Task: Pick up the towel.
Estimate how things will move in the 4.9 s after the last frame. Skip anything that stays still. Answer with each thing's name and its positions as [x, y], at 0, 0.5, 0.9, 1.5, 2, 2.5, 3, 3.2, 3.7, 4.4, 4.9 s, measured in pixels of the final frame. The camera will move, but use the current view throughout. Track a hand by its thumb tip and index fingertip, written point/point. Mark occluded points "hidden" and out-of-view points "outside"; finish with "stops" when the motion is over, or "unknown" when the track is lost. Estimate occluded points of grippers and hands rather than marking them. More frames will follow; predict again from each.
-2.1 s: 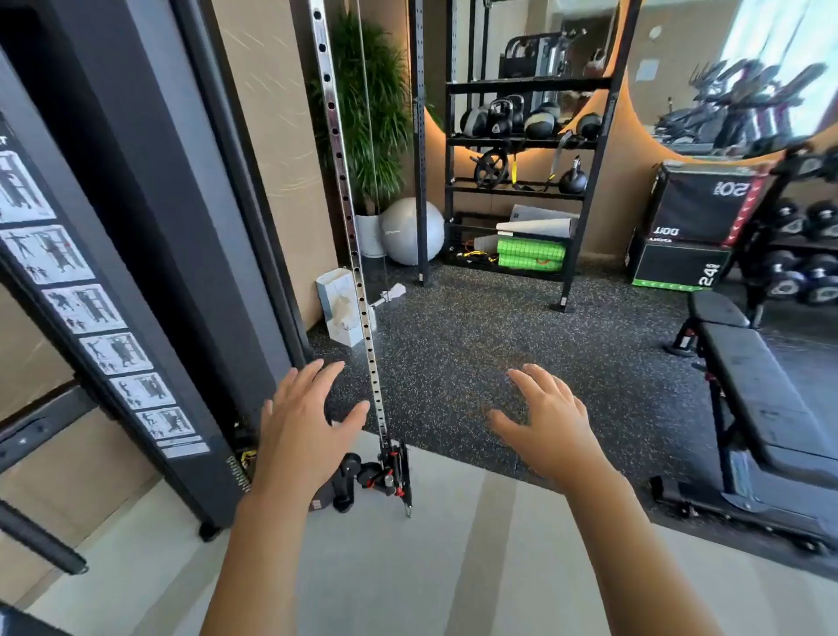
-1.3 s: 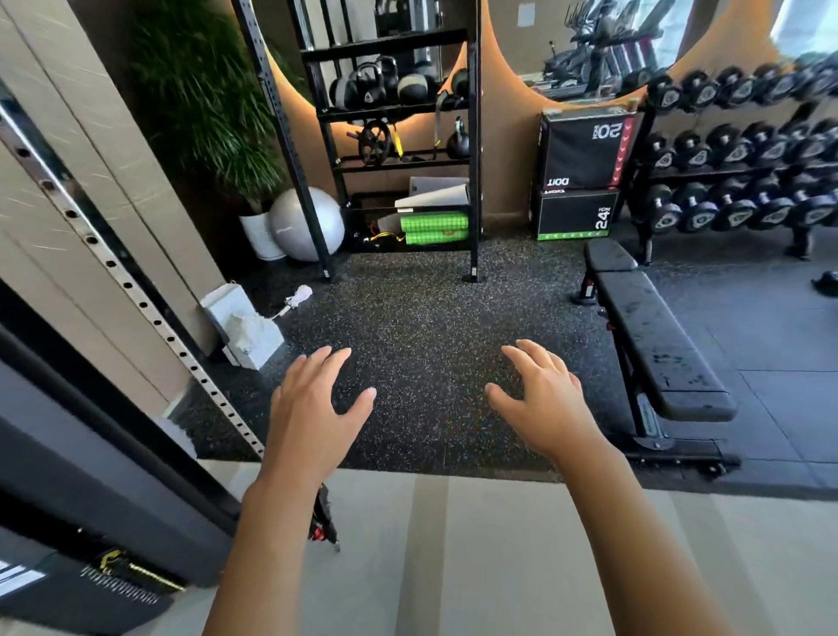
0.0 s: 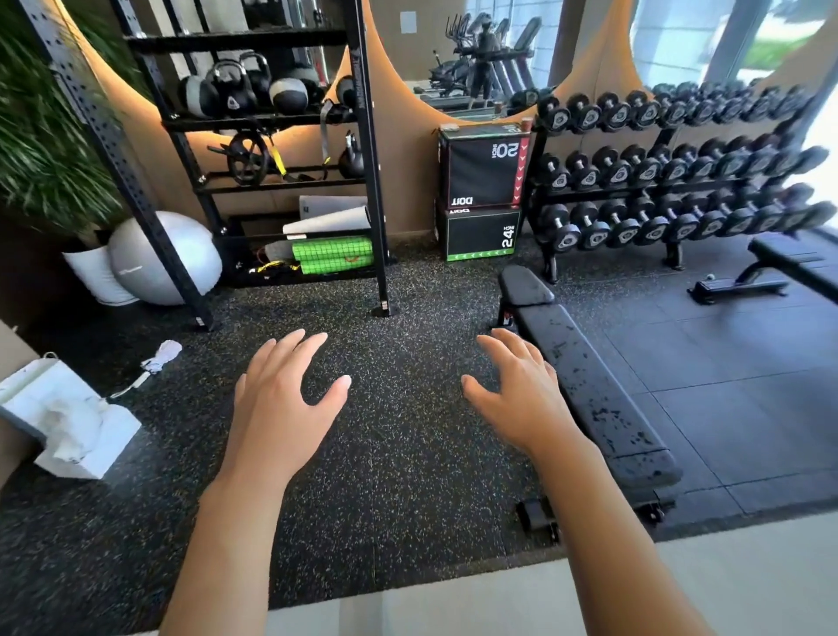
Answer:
left hand: [342, 376]/[322, 331] [387, 298]/[372, 267] [452, 244]/[436, 219] [496, 210]/[481, 190] [468, 190]/[459, 174] [430, 160]/[424, 147] [436, 149]/[431, 138] [447, 143]/[442, 134] [460, 132]/[455, 124] [438, 119]/[435, 113] [439, 116]/[436, 110]
right hand: [466, 373]/[482, 333] [479, 306]/[491, 278] [528, 253]/[536, 233] [562, 224]/[569, 210] [527, 202]/[535, 191] [479, 168]/[487, 161] [479, 158]/[488, 151] [487, 153]/[495, 146] [497, 138]/[504, 132] [465, 125]/[474, 120] [462, 122]/[472, 115]

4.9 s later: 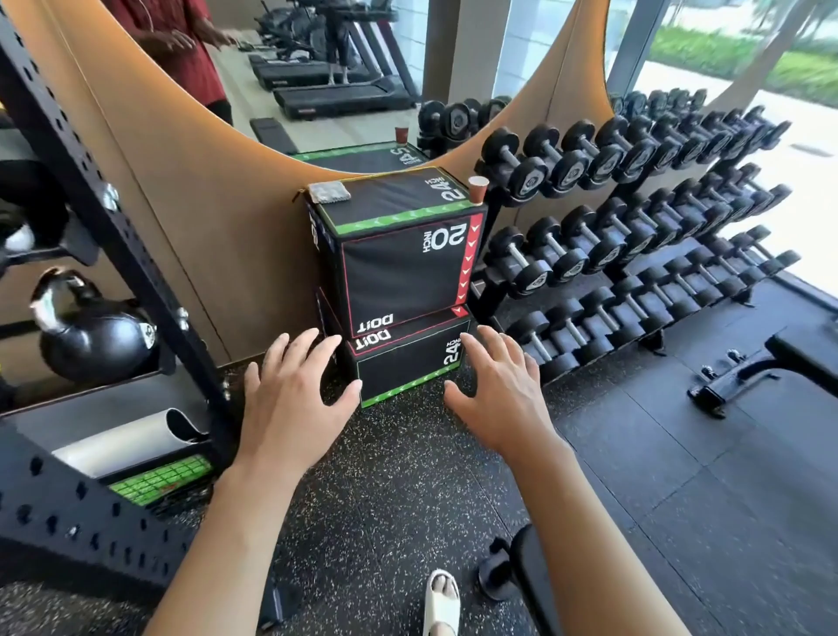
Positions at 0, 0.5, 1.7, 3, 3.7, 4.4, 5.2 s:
small white-grey towel: [329, 191] [329, 191] [329, 191] [329, 191] [322, 189] [335, 201] [364, 212]
left hand: [357, 379]/[335, 335] [413, 273]/[392, 245] [368, 171]/[357, 153] [338, 159]/[330, 147] [313, 175]/[308, 169] [317, 181]/[312, 176] [351, 187]/[350, 183]
right hand: [448, 382]/[468, 333] [479, 282]/[490, 252] [413, 184]/[423, 169] [366, 161]/[368, 151] [323, 187]/[321, 178] [334, 194]/[335, 195] [361, 206]/[361, 202]

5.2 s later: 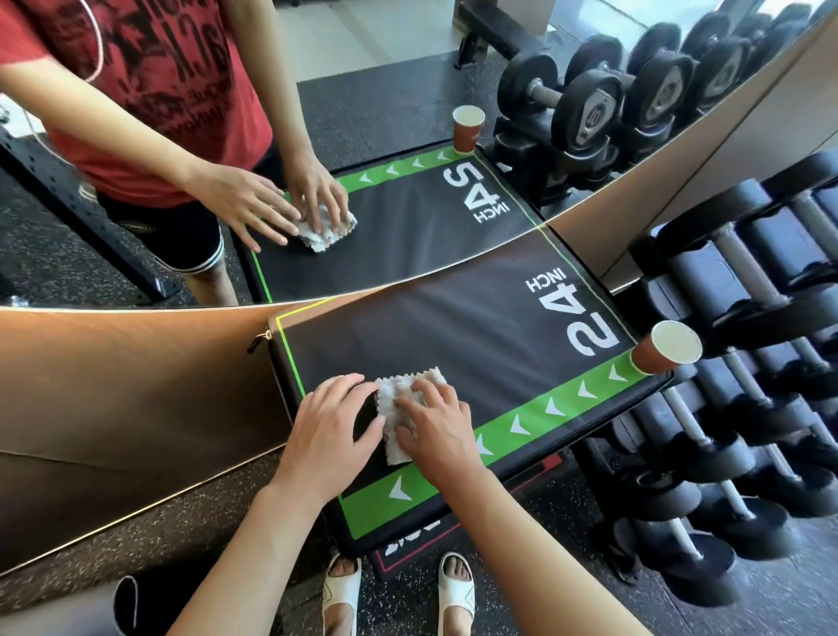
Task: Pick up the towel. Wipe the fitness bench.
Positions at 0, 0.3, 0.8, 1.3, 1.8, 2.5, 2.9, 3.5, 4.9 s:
small white-grey towel: [403, 407] [405, 417] [454, 417] [644, 590] outside hidden hidden hidden hidden
left hand: [378, 416]/[375, 384] [379, 416]/[375, 384] [403, 423]/[410, 387] [577, 592]/[598, 536] outside unknown
right hand: [402, 426]/[399, 400] [412, 434]/[404, 420] [463, 443]/[458, 420] outside/[669, 615] outside unknown

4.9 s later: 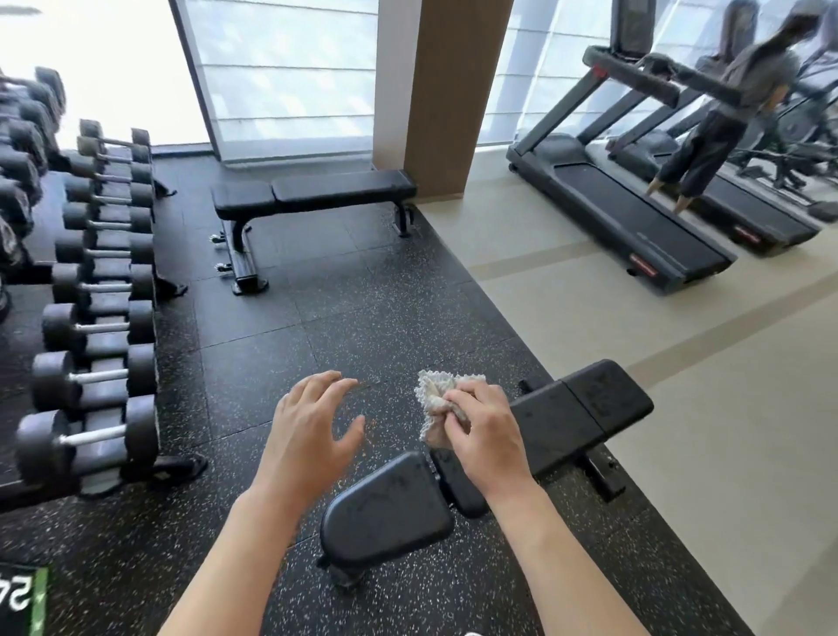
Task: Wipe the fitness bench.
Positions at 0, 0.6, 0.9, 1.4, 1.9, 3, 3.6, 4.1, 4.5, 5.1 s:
small white-grey towel: [440, 400] [461, 393] [444, 425] [380, 483] [358, 516] [337, 522] [355, 544] [347, 539] [339, 516] [351, 510]
left hand: [361, 417]/[353, 380] [403, 442]/[382, 411] [393, 476]/[373, 448] [348, 522]/[331, 499] [343, 552]/[328, 532] [349, 551]/[330, 534] [349, 558]/[333, 534] [350, 564]/[328, 534] stops
right hand: [450, 414]/[447, 396] [475, 406]/[466, 394] [457, 435]/[448, 425] [392, 488]/[385, 483] [369, 519]/[362, 514] [343, 519]/[336, 514] [363, 547]/[359, 545] [357, 542]/[352, 540] [347, 516]/[341, 514] [358, 510]/[350, 508]

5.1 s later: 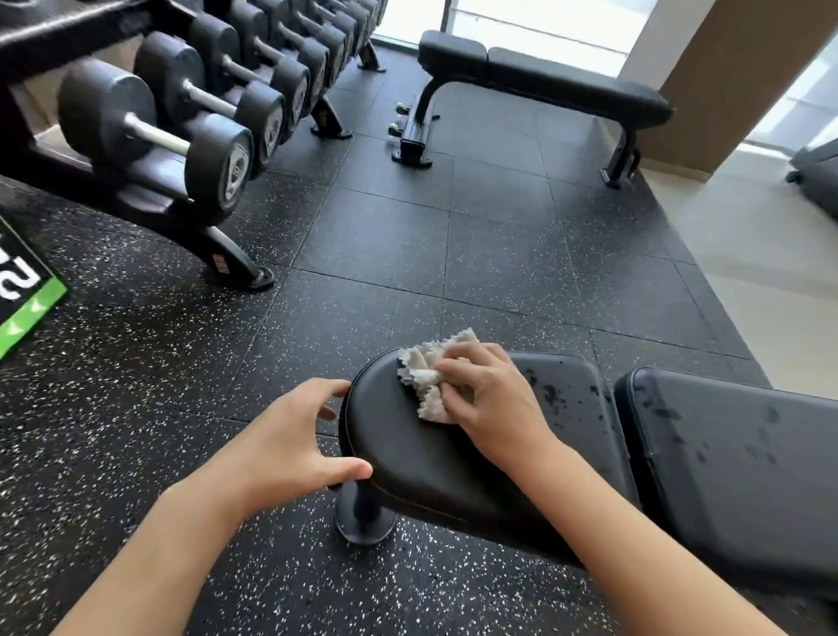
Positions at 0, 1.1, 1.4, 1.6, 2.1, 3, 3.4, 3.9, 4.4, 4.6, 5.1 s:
small white-grey towel: [429, 375] [397, 472] [401, 373] [384, 440] [405, 376] [455, 472] [469, 361] [476, 474] [428, 444] [457, 466] [432, 466]
left hand: [370, 472]/[358, 380] [354, 470]/[354, 379] [353, 473]/[355, 380] [354, 471]/[354, 379] [366, 474]/[366, 365] [398, 436]/[410, 396] [406, 436]/[412, 398] [408, 422]/[404, 379] [390, 418]/[398, 371] stops
right hand: [445, 384]/[431, 371] [412, 490]/[402, 478] [404, 381]/[408, 369] [391, 452]/[390, 440] [408, 379]/[407, 372] [467, 486]/[462, 481] [478, 353]/[469, 343] [486, 482]/[479, 470] [439, 447]/[436, 442] [468, 470]/[462, 461] [448, 470]/[442, 465]

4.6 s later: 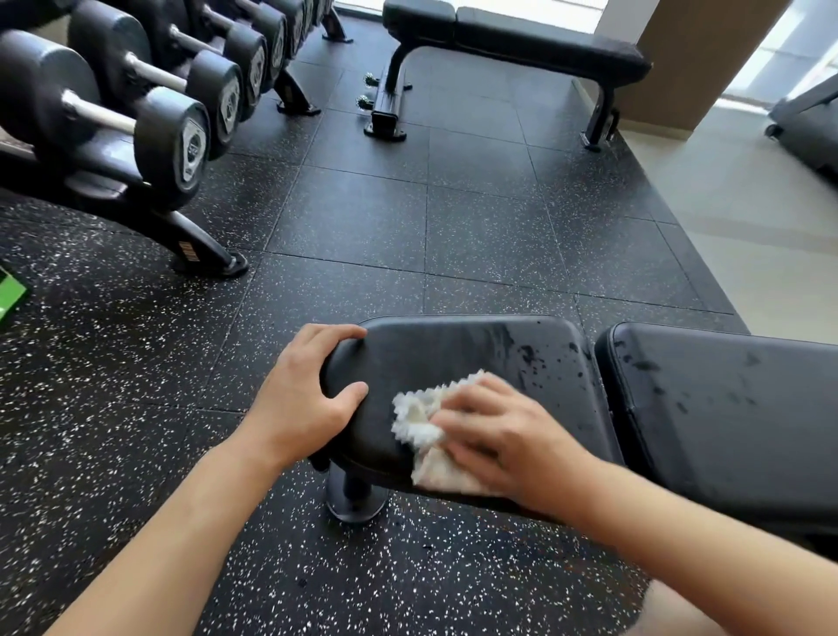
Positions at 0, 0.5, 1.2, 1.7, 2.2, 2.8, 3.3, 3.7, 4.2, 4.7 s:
small white-grey towel: [432, 433] [406, 434] [400, 430] [431, 365] [510, 360] [508, 392] [513, 460] [498, 321] [562, 400] [586, 447]
left hand: [361, 389]/[367, 337] [362, 388]/[366, 339] [360, 389]/[357, 337] [373, 392]/[376, 345] [447, 413]/[454, 378] [450, 405]/[458, 375] [449, 406]/[458, 376] [448, 405]/[459, 376] [495, 424]/[512, 401] [481, 421]/[498, 406]
right hand: [443, 435]/[437, 428] [421, 437]/[416, 432] [412, 433]/[402, 426] [438, 370]/[433, 364] [520, 356]/[511, 345] [522, 388]/[515, 382] [529, 470]/[517, 463] [508, 320]/[503, 320] [576, 400]/[567, 391] [604, 459]/[591, 434]

